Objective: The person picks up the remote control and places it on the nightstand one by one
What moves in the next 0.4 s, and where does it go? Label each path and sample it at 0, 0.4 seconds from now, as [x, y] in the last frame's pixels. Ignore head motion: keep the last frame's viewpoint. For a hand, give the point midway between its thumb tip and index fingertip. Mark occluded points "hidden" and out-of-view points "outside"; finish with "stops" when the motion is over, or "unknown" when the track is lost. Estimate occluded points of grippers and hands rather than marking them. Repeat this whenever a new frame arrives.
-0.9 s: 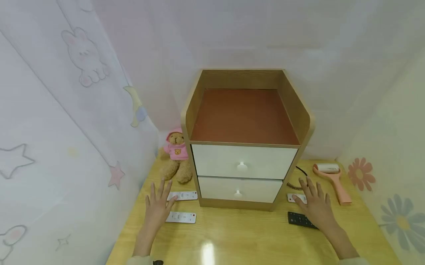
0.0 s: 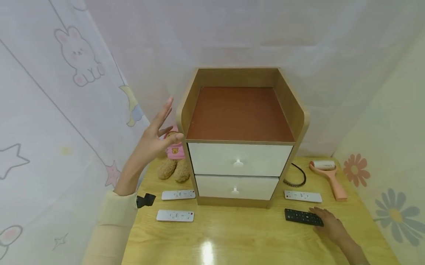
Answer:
left hand: [171, 118] [180, 115]

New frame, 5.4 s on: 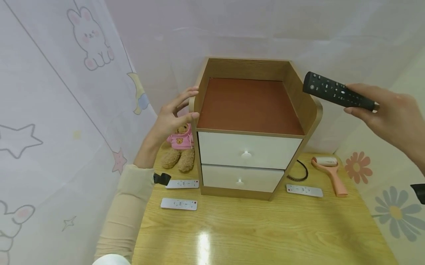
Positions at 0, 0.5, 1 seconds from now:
black remote control: [339, 93] [322, 83] [298, 76]
right hand: [344, 99] [328, 89] [304, 82]

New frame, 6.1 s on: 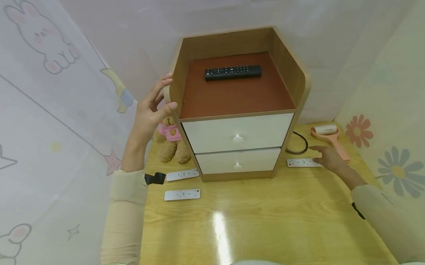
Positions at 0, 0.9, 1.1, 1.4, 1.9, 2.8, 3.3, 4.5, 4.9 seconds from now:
white remote control: [305, 163] [303, 163] [304, 164] [305, 166] [307, 169] [310, 152] [313, 144] [321, 130] [324, 123]
right hand: [308, 153] [307, 164] [306, 165] [307, 168] [309, 171] [313, 155] [316, 150] [324, 136] [328, 131]

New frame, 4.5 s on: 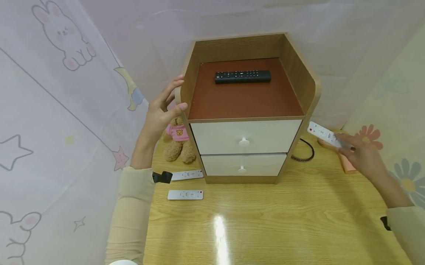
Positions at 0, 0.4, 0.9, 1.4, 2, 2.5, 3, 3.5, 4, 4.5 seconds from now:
white remote control: [329, 137] [332, 131] [337, 122] [341, 114] [346, 104] [350, 98] [356, 82] [350, 66] [334, 58] [315, 57]
right hand: [332, 144] [336, 139] [342, 129] [347, 122] [351, 113] [357, 105] [362, 90] [359, 73] [343, 66] [325, 64]

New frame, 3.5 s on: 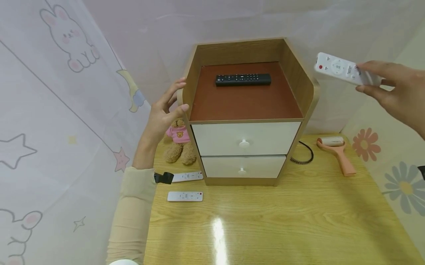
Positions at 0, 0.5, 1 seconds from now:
white remote control: [347, 71] [331, 63] [313, 61]
right hand: [355, 78] [340, 70] [323, 68]

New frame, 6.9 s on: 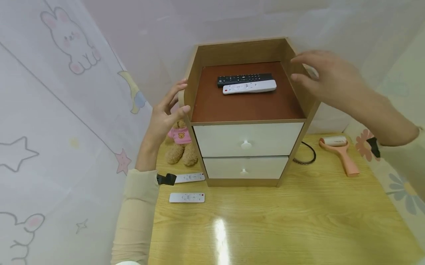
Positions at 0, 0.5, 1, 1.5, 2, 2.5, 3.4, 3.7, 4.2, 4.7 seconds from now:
white remote control: [187, 197] [187, 197] [187, 197] [187, 197] [187, 197] [187, 197] [190, 193] [191, 192] [190, 193] [187, 184]
left hand: [181, 97] [182, 97] [181, 97] [179, 94] [171, 153] [189, 193] [176, 200] [177, 200] [177, 201] [172, 194]
right hand: [287, 69] [312, 80] [308, 81] stops

